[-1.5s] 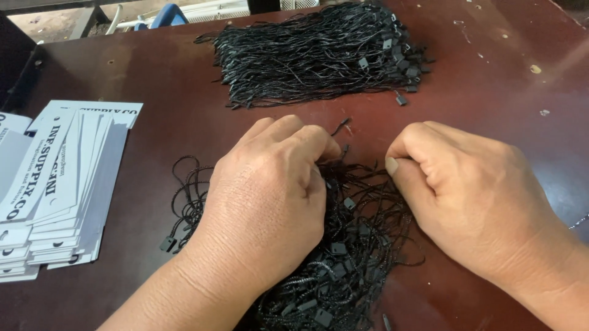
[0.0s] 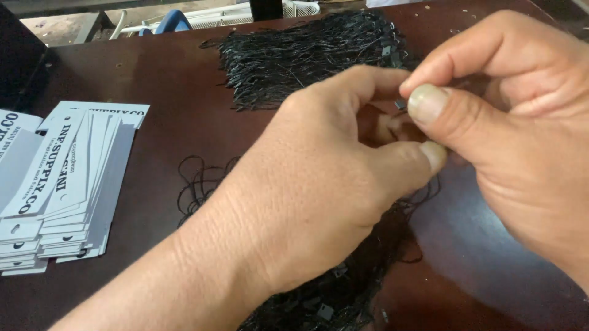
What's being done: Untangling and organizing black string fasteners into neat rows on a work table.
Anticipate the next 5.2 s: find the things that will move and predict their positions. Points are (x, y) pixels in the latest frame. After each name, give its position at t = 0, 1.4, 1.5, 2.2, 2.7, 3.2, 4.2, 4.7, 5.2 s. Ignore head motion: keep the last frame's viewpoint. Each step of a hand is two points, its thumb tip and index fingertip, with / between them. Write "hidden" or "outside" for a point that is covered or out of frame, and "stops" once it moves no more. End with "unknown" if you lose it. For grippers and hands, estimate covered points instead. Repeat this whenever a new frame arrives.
black string fastener: (405, 124) (325, 108) (326, 104) (323, 100) hidden hidden hidden hidden hidden
black string fastener: hidden hidden hidden hidden hidden hidden hidden (363, 219) (380, 202)
left hand: (429, 152)/(444, 106) (232, 115)/(238, 125) (237, 112)/(238, 120) (245, 101)/(243, 112) (270, 92)/(281, 99) (322, 136)/(322, 152) (321, 142)/(317, 152) (319, 142)/(318, 154) (316, 141)/(319, 155)
right hand: (415, 89)/(423, 87) (414, 101)/(420, 107) (413, 98)/(420, 103) (402, 96)/(407, 103) (364, 195)/(358, 176) (376, 160)/(371, 160) (361, 210)/(388, 218) (370, 216)/(375, 217) (407, 174)/(399, 180)

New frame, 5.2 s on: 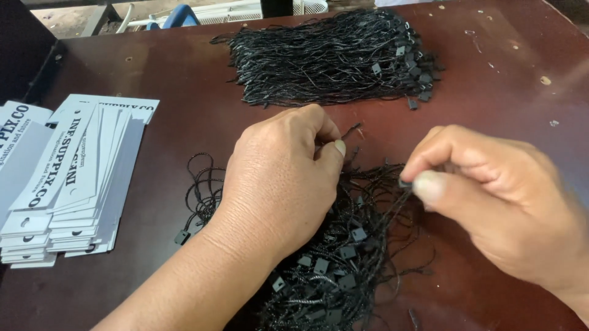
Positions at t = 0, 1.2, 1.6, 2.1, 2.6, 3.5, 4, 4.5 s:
black string fastener: (394, 208) (382, 134) (397, 105) (385, 99) (342, 118) (342, 113) stops
black string fastener: hidden hidden hidden hidden hidden (368, 193) (382, 196) (377, 175)
left hand: (329, 144)/(332, 158) (426, 147)/(420, 126) (370, 116)/(376, 132) (300, 116)/(301, 132) (251, 116)/(248, 127) (336, 133)/(331, 153) (328, 151)/(316, 166) (330, 152)/(322, 166)
right hand: (422, 181)/(413, 186) (400, 135)/(412, 121) (443, 91)/(447, 75) (479, 88)/(472, 83) (438, 106)/(442, 113) (373, 187)/(383, 193) (392, 181)/(400, 183) (397, 181)/(399, 177)

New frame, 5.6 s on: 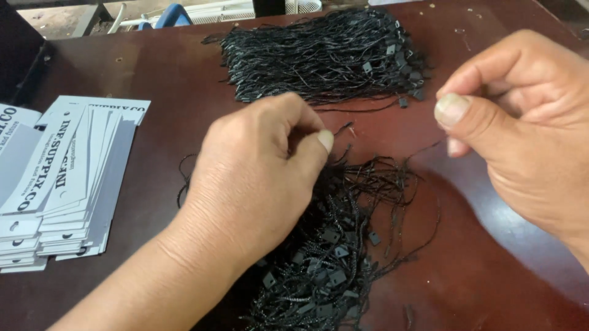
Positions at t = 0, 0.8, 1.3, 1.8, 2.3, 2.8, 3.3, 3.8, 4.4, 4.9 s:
black string fastener: (419, 143) (358, 69) (331, 108) (333, 99) hidden hidden hidden hidden hidden hidden
black string fastener: hidden hidden hidden hidden hidden (358, 196) (374, 192) (388, 170) (396, 161) (378, 138)
left hand: (319, 134)/(318, 151) (270, 94)/(268, 108) (238, 113)/(239, 128) (240, 104)/(247, 117) (237, 100)/(254, 77) (301, 144)/(312, 144) (296, 148)/(302, 153) (333, 150)/(309, 143) (381, 155)/(393, 94) (347, 138)/(354, 159)
right hand: (436, 100)/(454, 93) (461, 29)/(453, 29) (425, 101)/(410, 107) (424, 91)/(417, 96) (363, 210)/(357, 187) (365, 191)/(380, 199) (385, 184)/(396, 186) (408, 166)/(397, 155) (383, 132)/(375, 123) (397, 135)/(375, 124)

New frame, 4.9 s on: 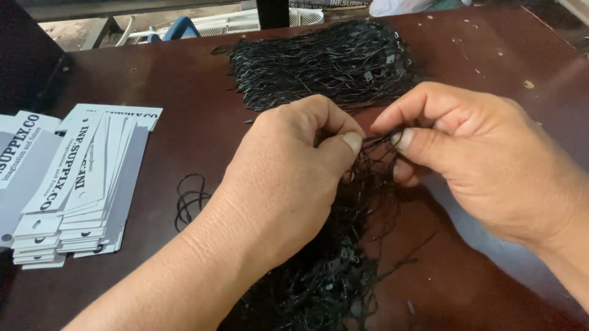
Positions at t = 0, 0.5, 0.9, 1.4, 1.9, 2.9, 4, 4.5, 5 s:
black string fastener: (377, 142) (363, 142) (379, 134) (374, 138) (362, 146) (384, 133) (388, 111) (401, 119) (425, 96)
left hand: (347, 142)/(354, 160) (314, 138)/(330, 140) (383, 151)/(384, 140) (357, 144)/(350, 142) (357, 121)/(348, 147) (362, 133)/(360, 97) (364, 128)/(351, 155) (335, 142)/(340, 104) (388, 133)/(400, 160)
right hand: (395, 139)/(374, 129) (394, 133)/(371, 125) (384, 121)/(388, 125) (376, 117)/(376, 138) (376, 135)/(375, 105) (388, 108)/(379, 96) (432, 86)/(432, 101) (463, 78)/(456, 91) (487, 72)/(485, 81)

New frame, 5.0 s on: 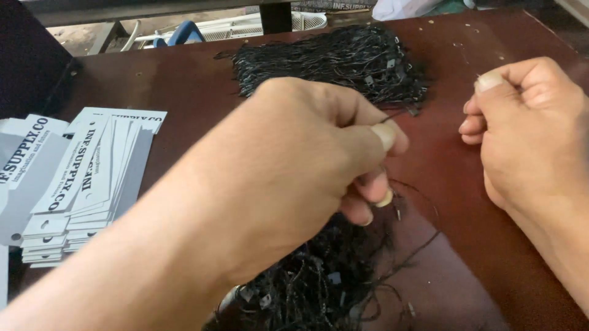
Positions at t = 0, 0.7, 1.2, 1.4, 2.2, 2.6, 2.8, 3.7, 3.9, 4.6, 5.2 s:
black string fastener: (425, 101) (333, 117) (338, 110) (333, 101) hidden hidden hidden hidden hidden hidden hidden
black string fastener: hidden hidden hidden hidden (346, 188) (360, 134) (378, 117) (367, 150) (366, 154) (390, 144) (387, 112)
left hand: (387, 138)/(399, 165) (252, 124)/(251, 135) (261, 113)/(252, 121) (241, 98)/(246, 106) (323, 145)/(324, 165) (390, 148)/(385, 144) (365, 154)/(359, 178) (268, 171)/(299, 176) (265, 169)/(294, 173) (371, 150)/(376, 139) (359, 121)/(339, 153)
right hand: (488, 77)/(486, 86) (413, 110)/(425, 117) (419, 95)/(420, 109) (425, 88)/(430, 103) (348, 189)/(366, 196) (374, 117)/(379, 120) (409, 86)/(418, 94) (424, 133)/(413, 133) (425, 132)/(411, 136) (390, 149)/(394, 136) (430, 104)/(415, 93)

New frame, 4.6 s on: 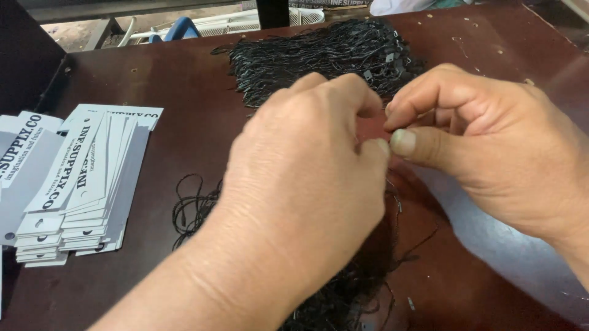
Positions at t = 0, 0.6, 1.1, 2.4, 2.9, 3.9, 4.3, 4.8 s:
black string fastener: (388, 138) (386, 105) (373, 127) (356, 122) (393, 134) (338, 108) (338, 104) hidden
left hand: (369, 144)/(375, 133) (357, 115)/(337, 147) (354, 109)/(351, 147) (274, 112)/(296, 126) (410, 146)/(398, 127) (254, 114)/(256, 123) (256, 110)/(252, 118) (237, 109)/(246, 106)
right hand: (389, 144)/(393, 130) (429, 97)/(414, 86) (376, 151)/(382, 111) (433, 116)/(413, 126) (406, 116)/(404, 104) (426, 102)/(426, 104) (423, 94)/(423, 94) (377, 128)/(358, 132)

